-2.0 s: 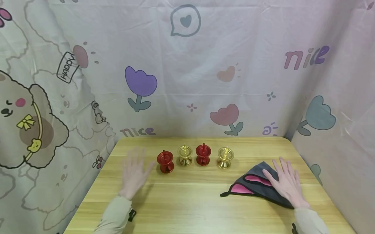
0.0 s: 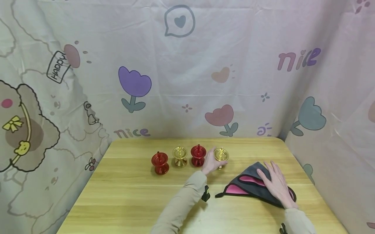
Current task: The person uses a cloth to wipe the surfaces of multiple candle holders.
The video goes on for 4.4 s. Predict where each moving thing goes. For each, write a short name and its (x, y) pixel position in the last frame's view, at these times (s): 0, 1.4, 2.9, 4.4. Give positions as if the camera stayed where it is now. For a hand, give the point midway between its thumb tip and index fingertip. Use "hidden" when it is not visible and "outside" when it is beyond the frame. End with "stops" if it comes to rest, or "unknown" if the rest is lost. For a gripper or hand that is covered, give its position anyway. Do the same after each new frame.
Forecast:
gold candle holder: (221, 157) (199, 170) (201, 181) (198, 179)
gray and pink cloth: (254, 184) (254, 183) (221, 173) (214, 179)
left hand: (218, 155) (196, 167) (199, 170) (202, 178)
right hand: (260, 168) (255, 167) (225, 162) (206, 170)

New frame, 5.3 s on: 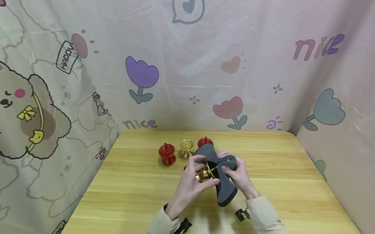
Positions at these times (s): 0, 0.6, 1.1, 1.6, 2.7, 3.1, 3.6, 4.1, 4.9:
gray and pink cloth: (221, 172) (219, 174) (219, 175) (218, 181) (217, 169) (220, 165) (221, 172) (221, 170) (222, 169)
left hand: (208, 170) (206, 172) (206, 173) (201, 169) (202, 165) (204, 177) (202, 178) (201, 177) (200, 174)
right hand: (215, 164) (211, 166) (210, 170) (211, 175) (214, 171) (218, 167) (217, 168) (216, 167) (217, 164)

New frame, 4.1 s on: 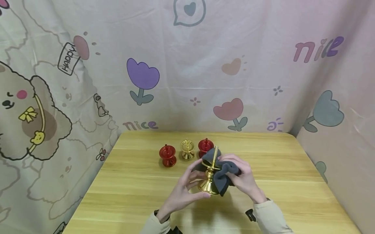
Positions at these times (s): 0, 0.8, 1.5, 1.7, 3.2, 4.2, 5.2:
gold candle holder: (210, 175) (210, 172) (207, 173) (206, 170) (208, 172) (207, 169) (203, 164)
left hand: (202, 178) (201, 175) (198, 174) (200, 174) (201, 175) (200, 173) (197, 168)

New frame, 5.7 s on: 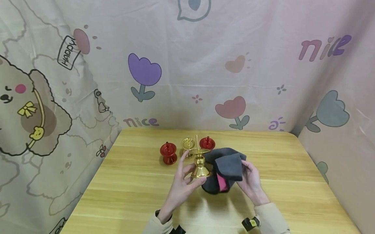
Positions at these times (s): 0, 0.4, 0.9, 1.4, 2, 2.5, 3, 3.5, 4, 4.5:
gold candle holder: (200, 161) (201, 160) (207, 162) stops
gray and pink cloth: (222, 173) (221, 174) (221, 176) (217, 178) stops
left hand: (193, 165) (192, 163) (201, 165) (201, 165) (201, 167) (200, 168) (199, 167) stops

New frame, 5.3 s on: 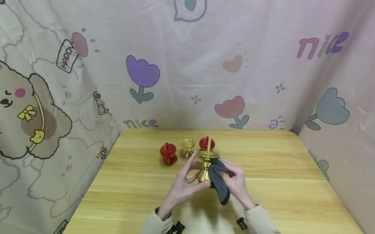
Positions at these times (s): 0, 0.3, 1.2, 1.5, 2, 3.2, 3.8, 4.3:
gold candle holder: (206, 165) (205, 165) (207, 164) (205, 165) (206, 165) (205, 160) (205, 157) (202, 158)
gray and pink cloth: (219, 179) (217, 178) (219, 178) (217, 180) (218, 180) (217, 171) (217, 169) (218, 163)

